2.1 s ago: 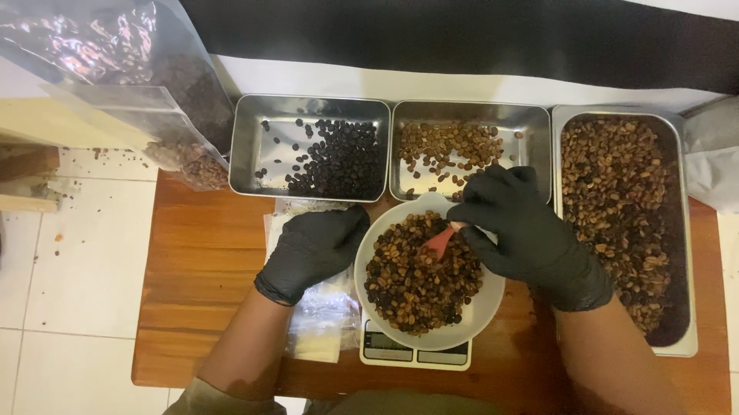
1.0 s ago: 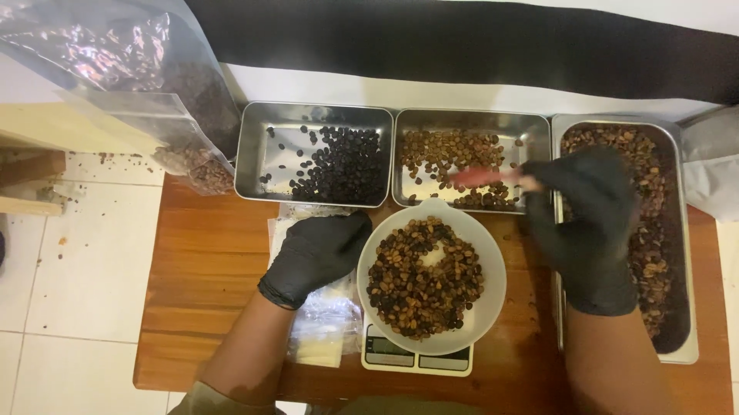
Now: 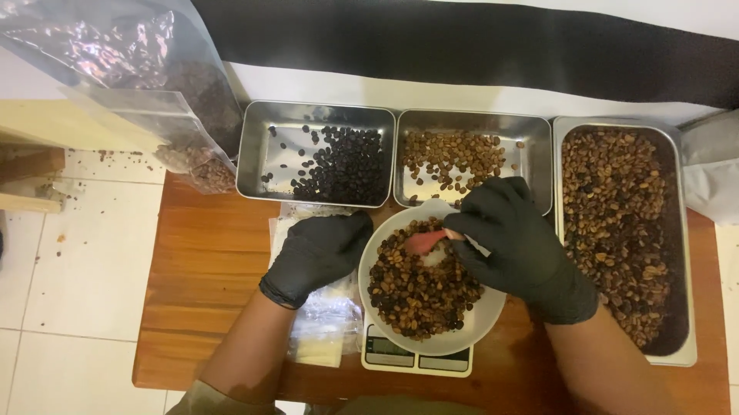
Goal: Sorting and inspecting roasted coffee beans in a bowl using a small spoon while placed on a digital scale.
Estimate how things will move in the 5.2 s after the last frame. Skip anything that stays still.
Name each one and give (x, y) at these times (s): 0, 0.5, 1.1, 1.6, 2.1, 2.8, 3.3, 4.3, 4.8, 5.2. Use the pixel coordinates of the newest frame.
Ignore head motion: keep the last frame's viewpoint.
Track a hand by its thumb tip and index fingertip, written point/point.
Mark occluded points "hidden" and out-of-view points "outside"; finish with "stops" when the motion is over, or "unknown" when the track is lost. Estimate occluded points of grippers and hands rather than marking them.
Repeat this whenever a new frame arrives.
small red spoon: (430, 240) (404, 247) (404, 248) (403, 255) (415, 254) (415, 248) (418, 251) (455, 202) (434, 235) (449, 233)
left hand: (371, 238)/(367, 226) (374, 236)/(368, 229) (369, 237)/(367, 226) (371, 237)/(368, 226) (372, 238)/(369, 226) (374, 237)/(367, 228) (370, 238)/(368, 229) (369, 238)/(359, 240) (369, 238)/(358, 239) (370, 235)/(366, 226)
right hand: (449, 232)/(453, 233) (439, 240)/(421, 236) (437, 240)/(425, 234) (431, 253)/(417, 240) (427, 245)/(434, 244) (436, 242)/(432, 229) (436, 238)/(438, 236) (488, 191)/(490, 194) (471, 226)/(456, 218) (463, 218)/(471, 219)

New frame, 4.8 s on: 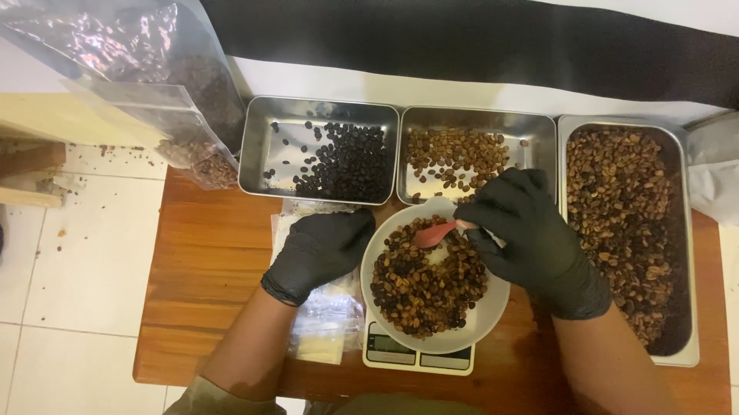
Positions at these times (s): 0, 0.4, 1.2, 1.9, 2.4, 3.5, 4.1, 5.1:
small red spoon: (439, 233) (454, 232) (447, 239) (445, 230) (443, 222) (426, 230) (406, 237) (397, 247)
left hand: (372, 236)/(362, 237) (374, 233)/(370, 223) (375, 234)/(374, 218) (373, 235)/(369, 224) (374, 234)/(370, 222) (373, 235)/(372, 224) (373, 235)/(373, 229) (372, 243)/(371, 232)
right hand: (476, 225)/(461, 216) (468, 216)/(476, 217) (459, 216)/(478, 229) (462, 210)/(470, 220) (463, 207)/(470, 218) (444, 213)/(450, 216) (426, 232)/(429, 224) (414, 241)/(416, 224)

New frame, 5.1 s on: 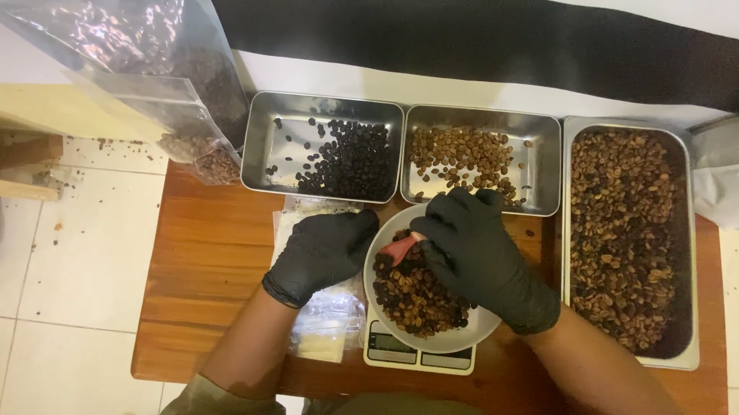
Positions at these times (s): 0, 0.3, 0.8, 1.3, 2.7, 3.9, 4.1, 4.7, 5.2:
small red spoon: (401, 247) (399, 246) (406, 249) (403, 248) (397, 255) (433, 208) (409, 161) (447, 229) (449, 249)
left hand: (375, 242)/(374, 230) (376, 242)/(375, 232) (374, 241)/(373, 232) (375, 240)/(375, 230) (374, 241)/(376, 229) (376, 241)/(374, 234) (376, 240)/(371, 236) (374, 245)/(368, 240) (375, 245)/(364, 245)
right hand: (418, 241)/(420, 223) (424, 239)/(417, 228) (427, 231)/(432, 226) (423, 245)/(428, 236) (417, 246)/(416, 241) (453, 190)/(454, 193) (440, 146)/(434, 142) (484, 223)/(474, 214) (488, 250)/(476, 238)

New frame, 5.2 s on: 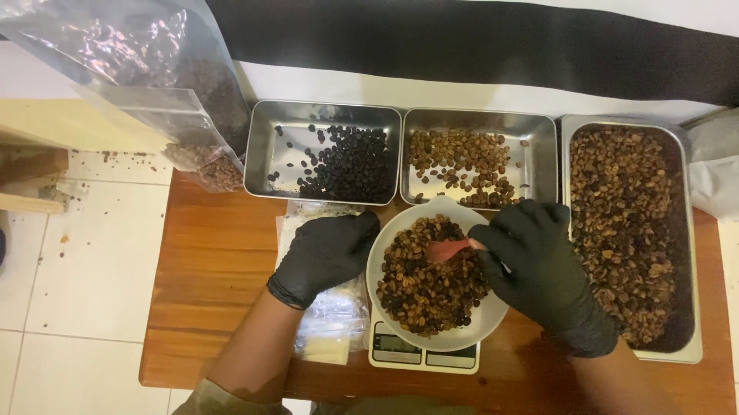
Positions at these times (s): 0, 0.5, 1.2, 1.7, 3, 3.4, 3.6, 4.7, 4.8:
small red spoon: (450, 248) (441, 253) (421, 250) (427, 262) (385, 193) (413, 291) (416, 281) (417, 298) (419, 294)
left hand: (377, 246)/(367, 246) (376, 242)/(376, 232) (375, 240)/(377, 231) (376, 239)/(378, 232) (377, 244)/(372, 235) (377, 244)/(365, 239) (379, 245)/(364, 244) stops
right hand: (489, 247)/(476, 236) (467, 247)/(462, 240) (443, 239)/(444, 233) (444, 243)/(449, 241) (432, 199)/(427, 197) (442, 286)/(435, 276) (449, 279)/(447, 276) (436, 286)/(436, 284) (439, 284)/(438, 280)

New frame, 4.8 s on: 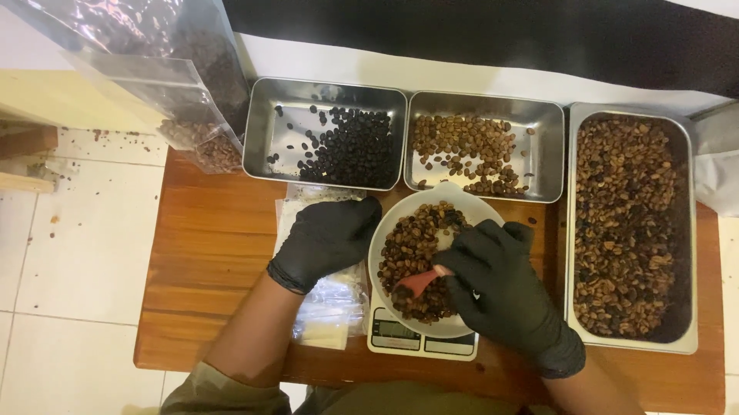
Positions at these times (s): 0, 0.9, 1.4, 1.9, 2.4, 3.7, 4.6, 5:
small red spoon: (421, 280) (427, 279) (427, 279) (433, 291) (439, 296) (433, 299) stops
right hand: (442, 270)/(441, 266) (457, 268)/(446, 264) (456, 267)/(448, 263) (462, 279)/(443, 268) (471, 281)/(459, 280) (462, 281)/(451, 292) (467, 313)/(455, 304) (461, 299)/(457, 295)

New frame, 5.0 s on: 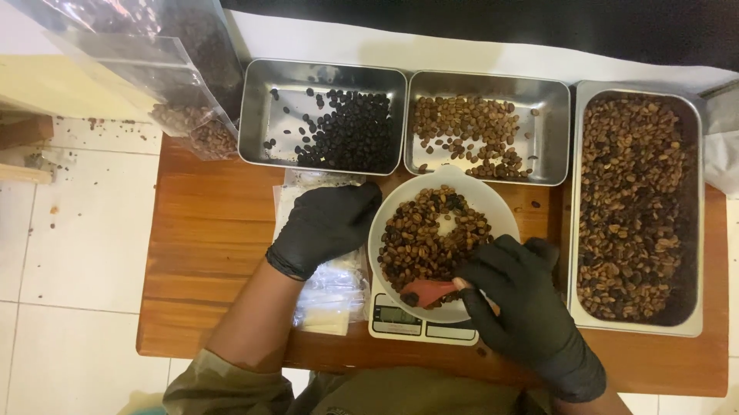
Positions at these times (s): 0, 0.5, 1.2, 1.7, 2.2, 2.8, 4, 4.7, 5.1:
small red spoon: (433, 289) (429, 263) (411, 263) (414, 277) (422, 272) (431, 256) (455, 186) (468, 248) (452, 227)
right hand: (463, 284)/(459, 280) (459, 268)/(456, 260) (432, 272)/(439, 267) (440, 275)/(442, 272) (447, 266)/(450, 270) (457, 254)/(454, 250) (501, 208)/(484, 182) (507, 250)/(502, 235) (492, 246)/(483, 236)

